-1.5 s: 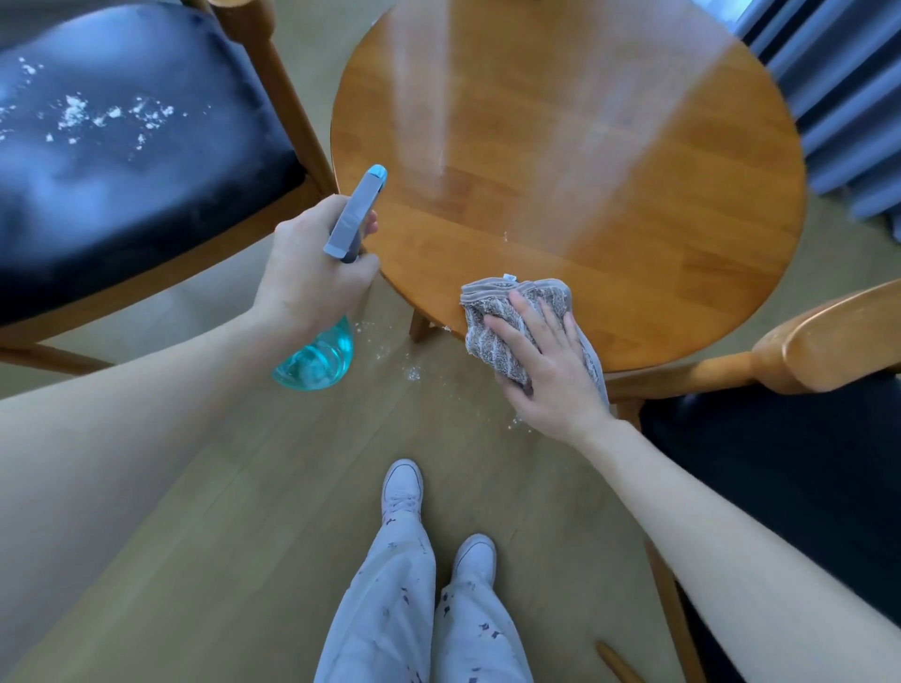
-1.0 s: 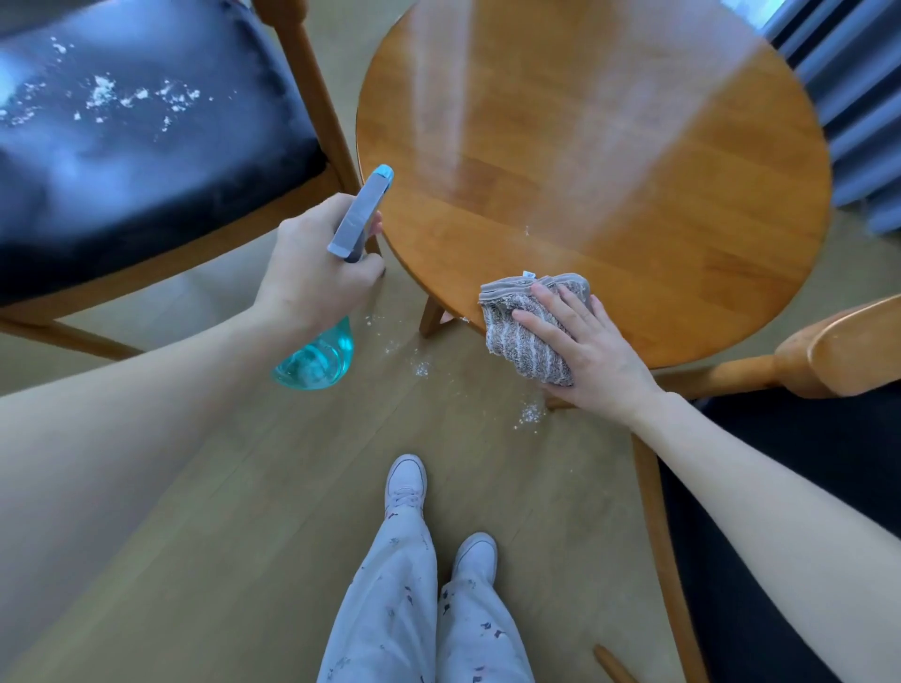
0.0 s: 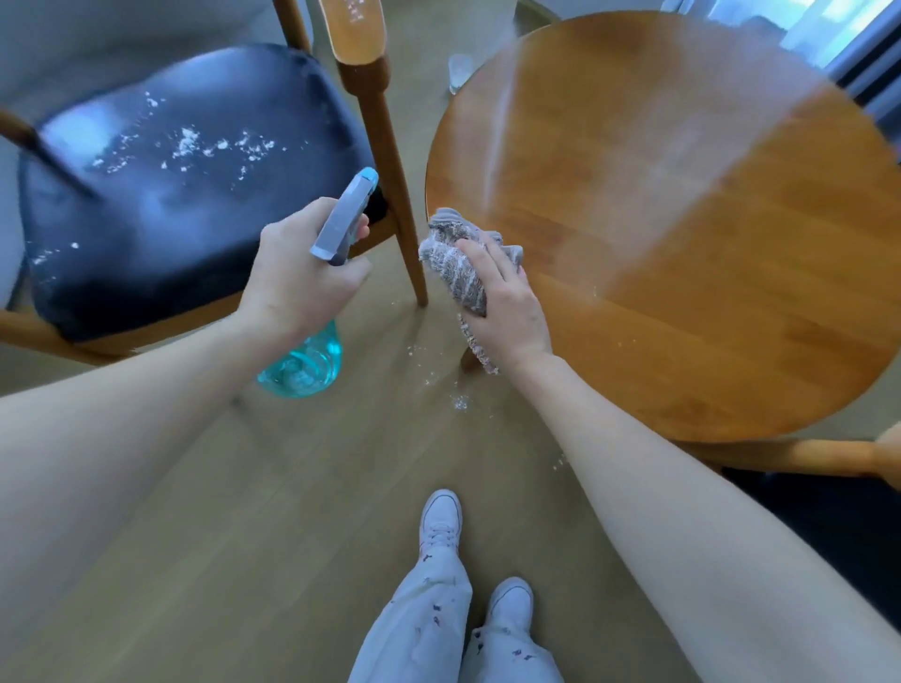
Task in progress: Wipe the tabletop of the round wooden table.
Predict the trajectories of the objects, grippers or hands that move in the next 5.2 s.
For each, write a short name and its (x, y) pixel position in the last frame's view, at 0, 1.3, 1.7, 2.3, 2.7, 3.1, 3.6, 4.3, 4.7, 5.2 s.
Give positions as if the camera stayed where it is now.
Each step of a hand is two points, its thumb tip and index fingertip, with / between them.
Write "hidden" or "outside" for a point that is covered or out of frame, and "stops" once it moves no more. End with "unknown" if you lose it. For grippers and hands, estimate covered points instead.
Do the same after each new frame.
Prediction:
teal spray bottle: (315, 321) (362, 266) (437, 162) (709, 114) (759, 113) (703, 97) (621, 75) (460, 119) (388, 232) (342, 384)
grey striped cleaning cloth: (466, 275) (474, 311) (563, 246) (863, 227) (883, 225) (838, 136) (742, 68) (538, 94) (483, 206) (492, 345)
left hand: (357, 250)/(363, 219) (405, 201)/(415, 185) (488, 100)/(503, 71) (773, 55)/(791, 35) (822, 64)/(837, 43) (753, 49)/(759, 38) (658, 16)/(659, 7) (484, 48)/(481, 41) (404, 161)/(405, 144) (364, 302)/(364, 282)
right hand: (461, 299)/(462, 238) (447, 333)/(449, 297) (537, 247)/(544, 209) (842, 198)/(873, 183) (866, 193)/outside (806, 109)/(842, 86) (703, 52)/(727, 23) (501, 97)/(501, 60) (445, 215)/(436, 172) (504, 402)/(469, 374)

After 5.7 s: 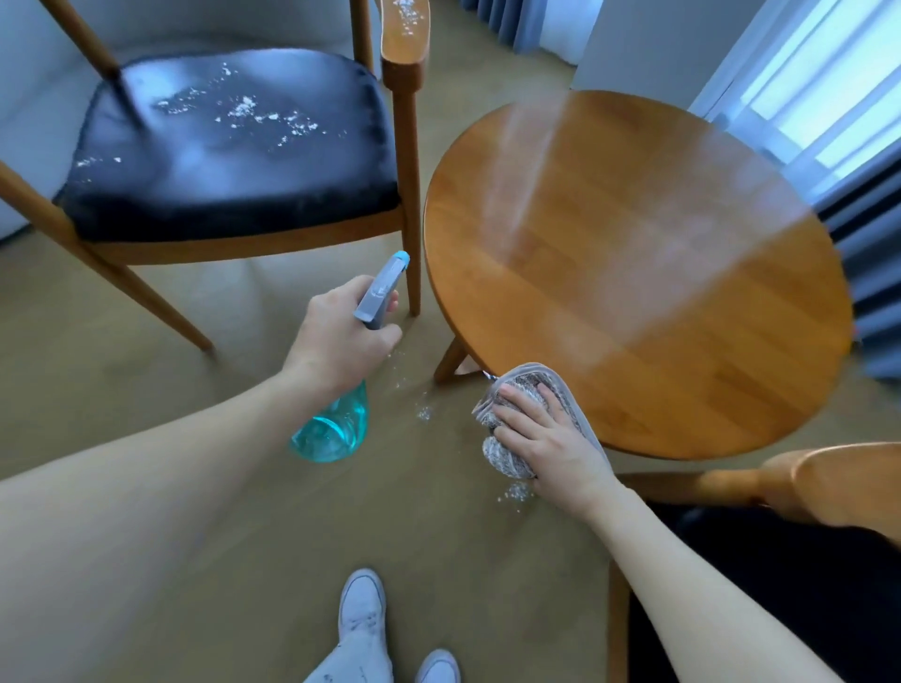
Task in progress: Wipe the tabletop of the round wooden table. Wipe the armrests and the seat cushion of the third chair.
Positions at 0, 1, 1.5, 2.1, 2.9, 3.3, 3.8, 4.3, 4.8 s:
teal spray bottle: (345, 386) (227, 624) hidden outside outside outside outside outside outside
grey striped cleaning cloth: (535, 417) (849, 573) hidden outside outside outside outside outside outside
left hand: (395, 315)/(397, 298) (497, 321)/(552, 228) unknown
right hand: (532, 464)/(502, 434) (768, 574)/(803, 475) unknown

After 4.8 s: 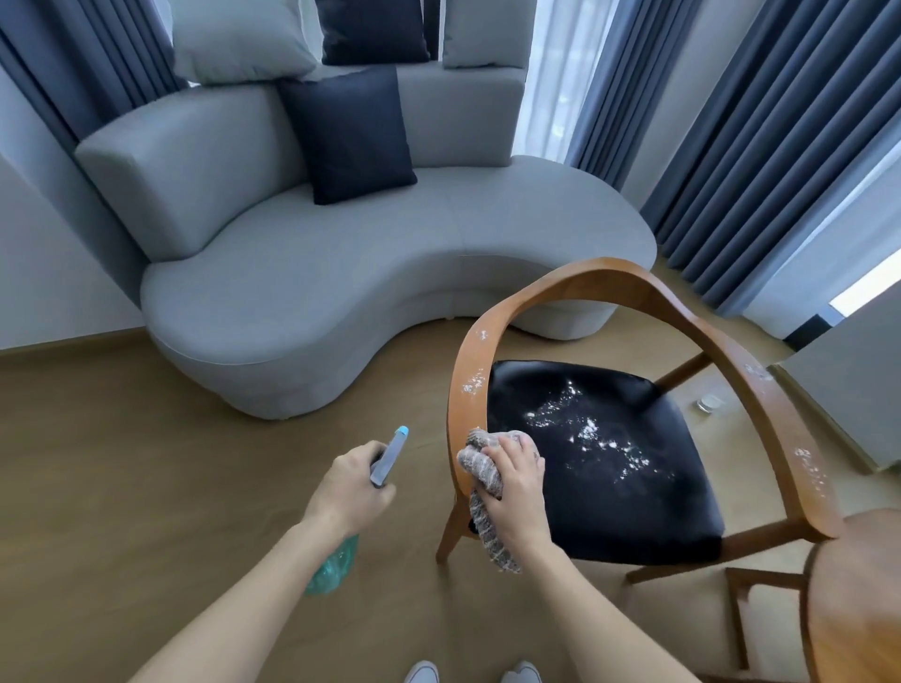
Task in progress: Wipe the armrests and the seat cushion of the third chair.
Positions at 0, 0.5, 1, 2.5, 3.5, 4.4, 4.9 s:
teal spray bottle: (345, 532) (366, 532) (386, 495) (413, 310) (492, 236) (607, 244) (674, 262)
grey striped cleaning cloth: (493, 487) (464, 472) (464, 439) (514, 302) (590, 274) (677, 320) (704, 337)
left hand: (379, 483)/(391, 470) (387, 485)/(397, 469) (400, 452)/(407, 435) (441, 297)/(448, 291) (520, 236)/(531, 233) (635, 250)/(646, 253) (704, 274)/(716, 278)
right hand: (476, 489)/(483, 448) (445, 498)/(449, 444) (437, 443)/(451, 410) (498, 293)/(517, 276) (577, 270)/(597, 257) (686, 299)/(699, 311) (711, 320)/(734, 329)

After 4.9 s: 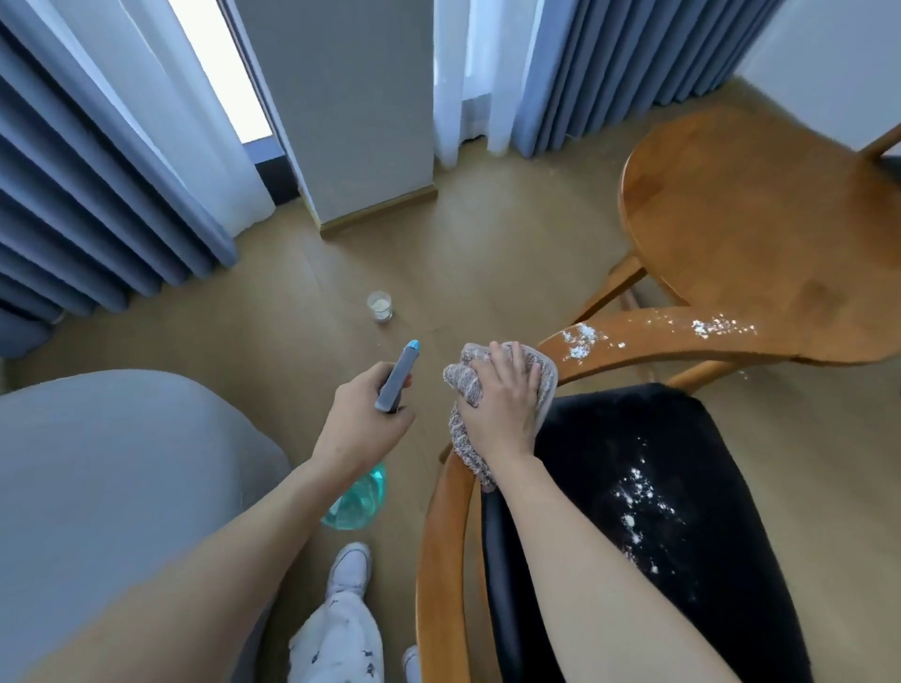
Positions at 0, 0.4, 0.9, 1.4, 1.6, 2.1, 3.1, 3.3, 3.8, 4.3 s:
teal spray bottle: (365, 462) (394, 362) (479, 320) (554, 290) (581, 270) (629, 240) (718, 242) (689, 221) (633, 220) (599, 236)
grey striped cleaning cloth: (497, 403) (523, 382) (585, 347) (662, 336) (695, 338) (755, 341) (885, 368) (784, 348) (692, 332) (641, 338)
left hand: (402, 405)/(411, 383) (439, 327)/(456, 310) (521, 302)/(539, 290) (599, 282)/(618, 273) (629, 270)/(652, 263) (673, 249)/(695, 252) (765, 260)/(791, 273) (734, 242)/(760, 253) (668, 244)/(691, 259) (638, 258)/(662, 272)
right hand: (460, 385)/(472, 352) (486, 379)/(512, 337) (552, 326)/(595, 300) (641, 304)/(687, 293) (683, 302)/(723, 300) (765, 305)/(789, 325) outside (824, 330)/(851, 353) (696, 313)/(742, 337) (648, 314)/(678, 344)

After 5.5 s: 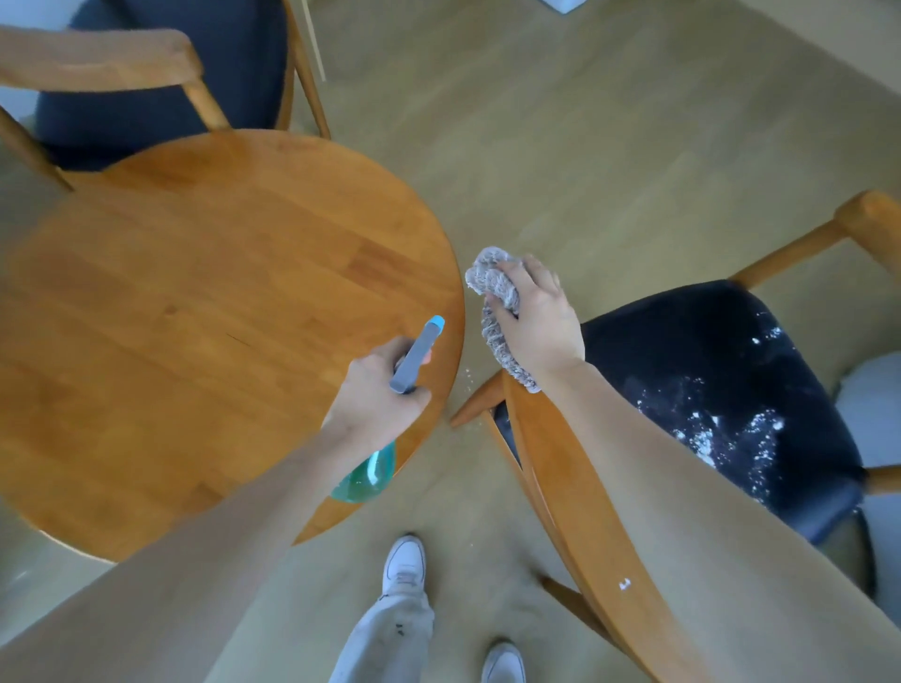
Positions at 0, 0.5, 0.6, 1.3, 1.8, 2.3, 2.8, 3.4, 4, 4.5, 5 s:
teal spray bottle: (374, 438) (420, 565) (440, 610) outside outside (477, 674) (416, 477) (350, 443) (400, 678) (408, 608) (383, 513)
grey striped cleaning cloth: (505, 310) (564, 460) (580, 504) outside outside (623, 576) (545, 404) (557, 381) (703, 586) (605, 501) (529, 375)
left hand: (414, 387)/(431, 359) (457, 499)/(478, 463) (476, 540)/(495, 497) outside outside (532, 587)/(543, 523) (461, 413)/(477, 381) (416, 378)/(442, 340) (463, 600)/(483, 558) (454, 546)/(464, 523) (427, 460)/(433, 444)
right hand: (495, 293)/(502, 262) (552, 473)/(548, 416) (571, 519)/(565, 462) outside outside (585, 590)/(597, 519) (516, 393)/(540, 337) (562, 339)/(574, 304) (703, 545)/(710, 483) (604, 464)/(614, 417) (502, 343)/(532, 305)

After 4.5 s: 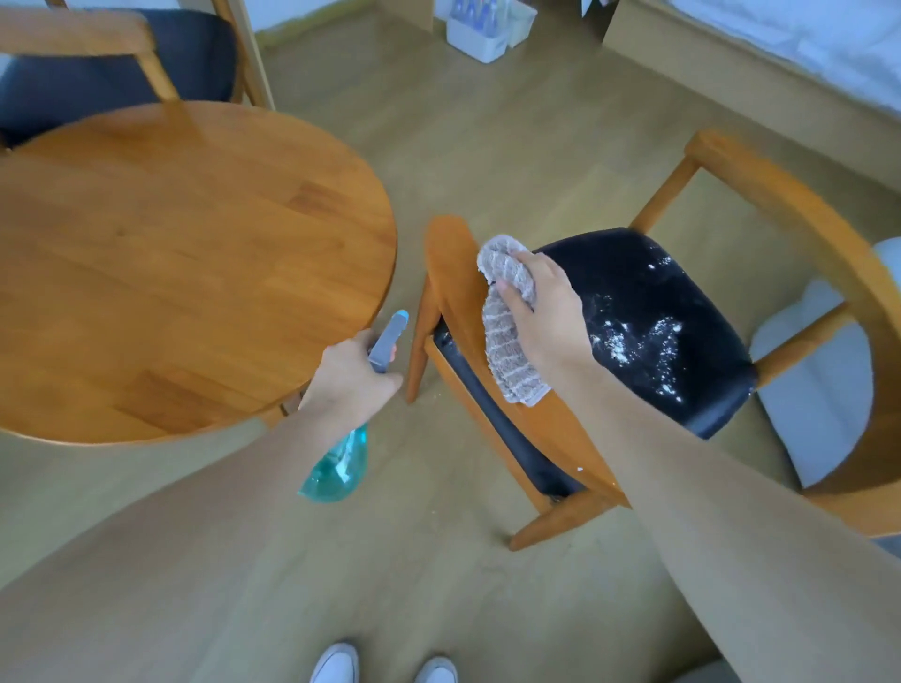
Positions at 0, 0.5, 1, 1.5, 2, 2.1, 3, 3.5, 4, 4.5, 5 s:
teal spray bottle: (348, 431) (325, 367) (305, 369) (274, 352) (278, 354) (280, 352) (333, 395) (338, 379) (332, 369) (320, 362) (314, 369)
grey striped cleaning cloth: (512, 318) (453, 258) (446, 258) (450, 269) (439, 261) (439, 256) (463, 243) (471, 280) (483, 318) (463, 270) (464, 268)
left hand: (387, 372)/(397, 356) (363, 315)/(368, 303) (343, 313)/(353, 300) (317, 294)/(327, 276) (324, 297)/(337, 279) (325, 295)/(341, 278) (345, 325)/(341, 309) (355, 309)/(355, 290) (356, 300)/(357, 280) (341, 296)/(341, 279) (333, 300)/(330, 284)
right hand: (504, 274)/(512, 248) (425, 223)/(450, 199) (418, 252)/(441, 193) (410, 255)/(451, 188) (415, 255)/(407, 229) (418, 262)/(407, 245) (406, 257)/(430, 268) (447, 315)/(421, 305) (457, 313)/(436, 288) (410, 240)/(404, 233) (407, 255)/(420, 268)

